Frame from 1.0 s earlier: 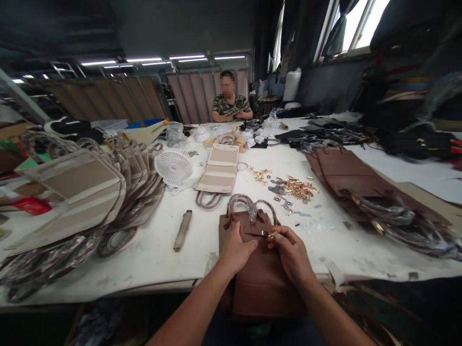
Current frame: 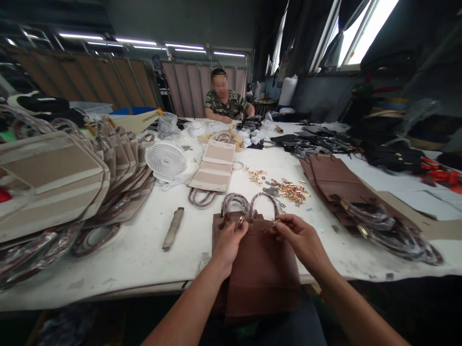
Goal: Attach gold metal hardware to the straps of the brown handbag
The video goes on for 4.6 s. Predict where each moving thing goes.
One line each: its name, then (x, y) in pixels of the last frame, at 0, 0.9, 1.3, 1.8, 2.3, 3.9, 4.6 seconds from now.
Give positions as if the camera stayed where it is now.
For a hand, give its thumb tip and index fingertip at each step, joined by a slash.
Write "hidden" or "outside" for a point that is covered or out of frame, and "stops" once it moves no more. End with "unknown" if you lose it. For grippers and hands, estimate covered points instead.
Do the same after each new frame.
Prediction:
small gold metal strap loop: (273, 227) (260, 229) (261, 229) (261, 231) (264, 227) (261, 231) (258, 230)
left hand: (248, 223)/(252, 226) (242, 222)/(251, 219) (242, 221)/(247, 217) (242, 220)/(246, 213) (244, 219)/(245, 212) (244, 219)/(246, 214) (242, 221)/(252, 218)
right hand: (277, 222)/(276, 220) (265, 230)/(255, 226) (267, 232)/(257, 227) (266, 233)/(258, 229) (269, 231)/(260, 225) (264, 234)/(267, 236) (265, 235)/(265, 242)

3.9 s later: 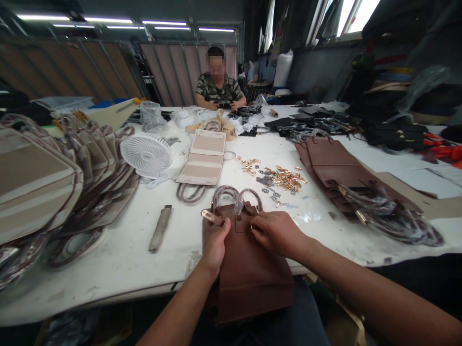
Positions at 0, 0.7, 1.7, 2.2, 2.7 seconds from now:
brown handbag panel with handles and beige backing: (252, 264) (250, 264) (258, 271) (252, 262) (252, 259)
handful of gold hardware pieces: hidden hidden (292, 184) (291, 182) (283, 202)
right hand: (256, 229)/(259, 232) (256, 231)/(257, 238) (277, 235)/(268, 228) (291, 188)/(292, 178) (286, 204)/(281, 199)

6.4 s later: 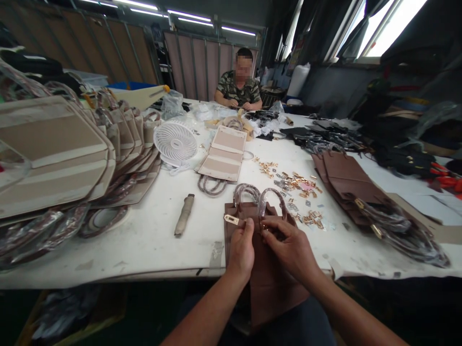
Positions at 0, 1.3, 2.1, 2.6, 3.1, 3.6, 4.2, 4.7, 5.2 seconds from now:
brown handbag panel with handles and beige backing: (273, 271) (268, 274) (270, 258) (272, 263) (272, 262) (271, 264) (270, 264) (274, 266) (275, 265)
small gold metal strap loop: (263, 226) (257, 224) (272, 222) hidden hidden hidden hidden hidden hidden
small gold metal strap loop: hidden hidden (324, 217) (305, 228) (298, 230) (295, 223) (294, 224) (302, 226) (304, 225)
left hand: (252, 219)/(260, 221) (257, 221)/(262, 222) (273, 221)/(270, 202) (290, 221)/(292, 221) (321, 210)/(311, 219) (287, 220)/(280, 219) (287, 230)/(280, 218) (292, 228)/(291, 218) (296, 224)/(293, 218)
right hand: (266, 231)/(262, 224) (263, 227)/(260, 219) (323, 220)/(322, 219) (310, 230)/(303, 230) (302, 231)/(296, 232) (299, 224)/(296, 227) (298, 227)/(295, 229) (306, 230)/(302, 230) (310, 231)/(303, 226)

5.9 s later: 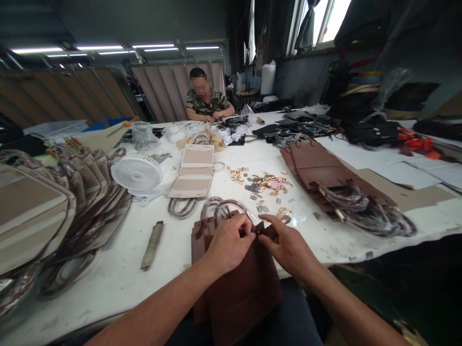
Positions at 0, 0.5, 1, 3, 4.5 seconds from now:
brown handbag panel with handles and beige backing: (241, 280) (251, 268) (238, 242) (186, 174) (186, 174)
left hand: (251, 235)/(247, 236) (244, 248)/(244, 243) (190, 297)/(188, 254) (206, 250)/(209, 252) (207, 263)/(207, 250)
right hand: (261, 235)/(255, 219) (257, 243)/(254, 235) (235, 222)/(250, 190) (233, 205)/(235, 204) (219, 253)/(213, 250)

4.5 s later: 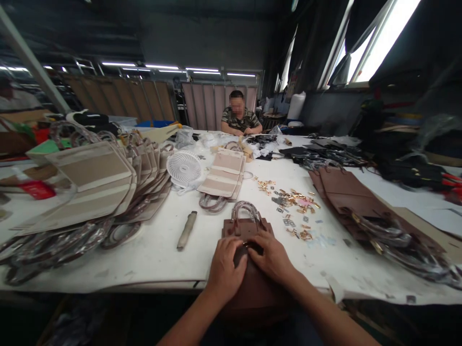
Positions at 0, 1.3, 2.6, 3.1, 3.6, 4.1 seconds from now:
small gold metal strap loop: (246, 245) (245, 236) (233, 234) (230, 233) (229, 227) (231, 231)
left hand: (241, 254)/(243, 242) (224, 234)/(225, 240) (224, 232)/(229, 235) (223, 234)/(228, 234) (225, 230)/(229, 230) (228, 228)/(222, 223)
right hand: (252, 248)/(246, 244) (249, 238)/(248, 240) (232, 237)/(232, 235) (232, 236)/(228, 237) (231, 233)/(228, 224) (302, 232)/(301, 226)

